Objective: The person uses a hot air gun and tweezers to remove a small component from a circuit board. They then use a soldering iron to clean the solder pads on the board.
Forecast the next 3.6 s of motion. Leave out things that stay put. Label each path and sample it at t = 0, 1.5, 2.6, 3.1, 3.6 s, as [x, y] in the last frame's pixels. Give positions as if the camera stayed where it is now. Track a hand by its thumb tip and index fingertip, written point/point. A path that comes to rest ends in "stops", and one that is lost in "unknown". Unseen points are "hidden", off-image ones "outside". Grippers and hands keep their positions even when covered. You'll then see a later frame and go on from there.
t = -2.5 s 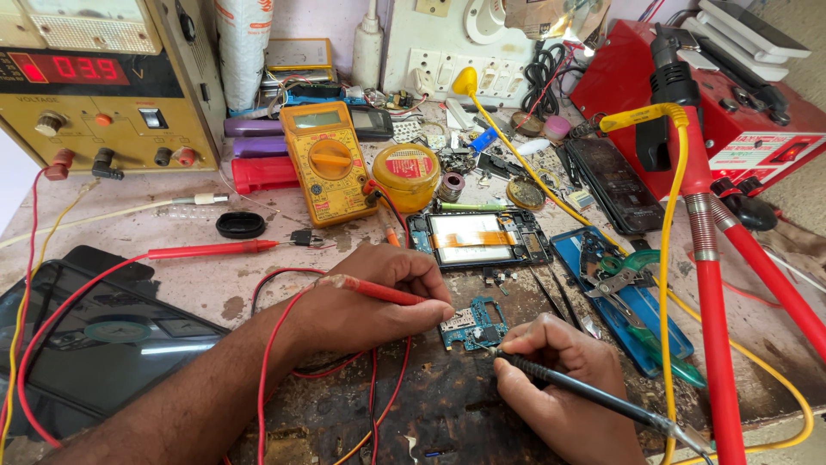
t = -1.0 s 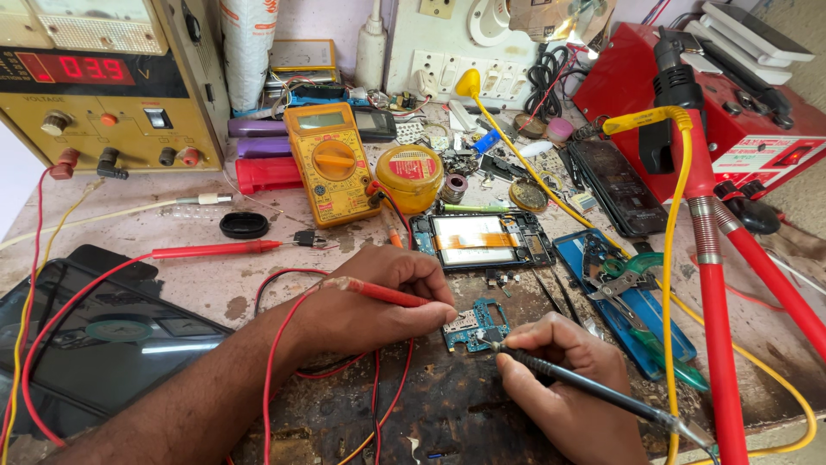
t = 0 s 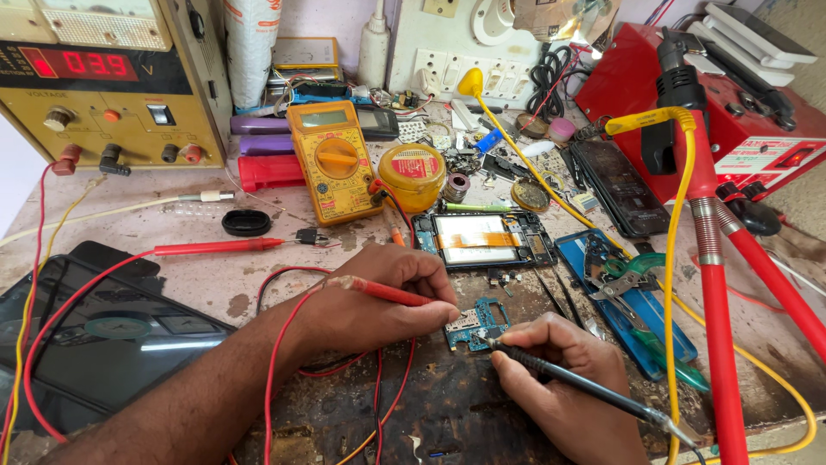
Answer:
right hand: [498, 361]/[508, 351] [513, 357]/[518, 336] [508, 365]/[510, 352] stops

